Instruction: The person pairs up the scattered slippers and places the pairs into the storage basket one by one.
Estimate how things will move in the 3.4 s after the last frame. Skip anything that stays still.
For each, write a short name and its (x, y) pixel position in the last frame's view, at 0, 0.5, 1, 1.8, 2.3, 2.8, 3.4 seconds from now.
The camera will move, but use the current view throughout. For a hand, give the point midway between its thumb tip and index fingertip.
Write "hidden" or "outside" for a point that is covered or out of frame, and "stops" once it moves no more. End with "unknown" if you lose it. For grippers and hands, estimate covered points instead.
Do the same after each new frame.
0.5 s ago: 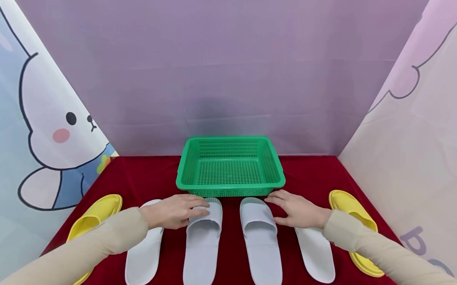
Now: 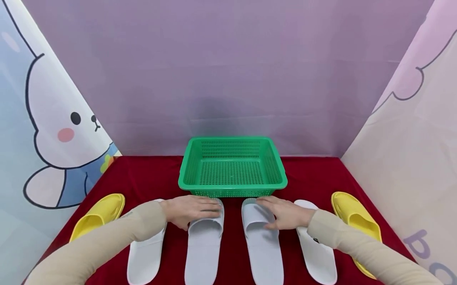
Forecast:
light gray slipper: (204, 242) (205, 240) (206, 240) (210, 242) (210, 238) (206, 217) (197, 173)
light gray slipper: (263, 242) (263, 240) (262, 240) (269, 242) (279, 238) (282, 225) (278, 189)
left hand: (205, 224) (210, 226) (208, 227) (198, 228) (195, 223) (190, 204) (181, 171)
right hand: (258, 215) (253, 215) (253, 214) (267, 212) (279, 205) (283, 191) (288, 166)

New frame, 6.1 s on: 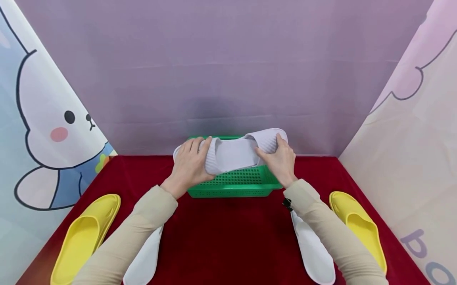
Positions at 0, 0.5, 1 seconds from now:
left hand: (211, 156) (219, 156) (223, 157)

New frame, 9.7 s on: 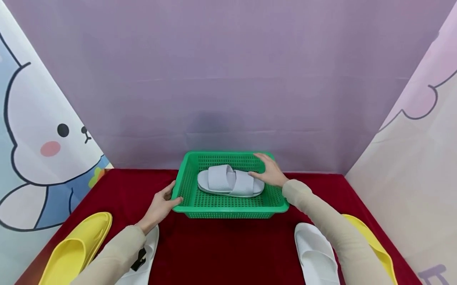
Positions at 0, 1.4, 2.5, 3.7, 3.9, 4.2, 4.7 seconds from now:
light gray slipper: (243, 184) (240, 197) stops
white slipper: (146, 257) (146, 257) (146, 257) (140, 263) (148, 260) (162, 254) (166, 240)
white slipper: (316, 258) (316, 258) (321, 267) (322, 266) (322, 266) (319, 262) (320, 249)
left hand: (177, 188) (156, 189) (137, 237) (140, 244) (142, 243) (149, 243) (150, 235)
right hand: (249, 163) (286, 186) (309, 243) (312, 243) (313, 242) (313, 236) (321, 224)

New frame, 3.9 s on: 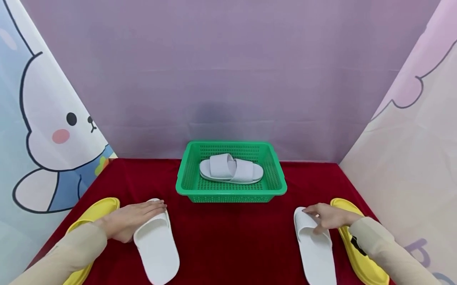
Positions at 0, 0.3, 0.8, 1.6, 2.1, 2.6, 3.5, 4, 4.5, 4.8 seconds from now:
white slipper: (156, 241) (169, 235) (173, 222) (181, 198) (189, 194) (193, 191) (213, 184) (219, 182) (225, 181) (226, 180)
white slipper: (315, 245) (312, 241) (313, 230) (315, 208) (306, 189) (297, 180) (276, 176) (268, 175) (266, 170) (264, 169)
left hand: (150, 225) (157, 225) (158, 216) (163, 198) (170, 195) (175, 192) (196, 185) (205, 183) (213, 182) (215, 181)
right hand: (307, 224) (307, 218) (314, 208) (325, 188) (323, 173) (315, 167) (292, 169) (282, 166) (271, 163) (267, 163)

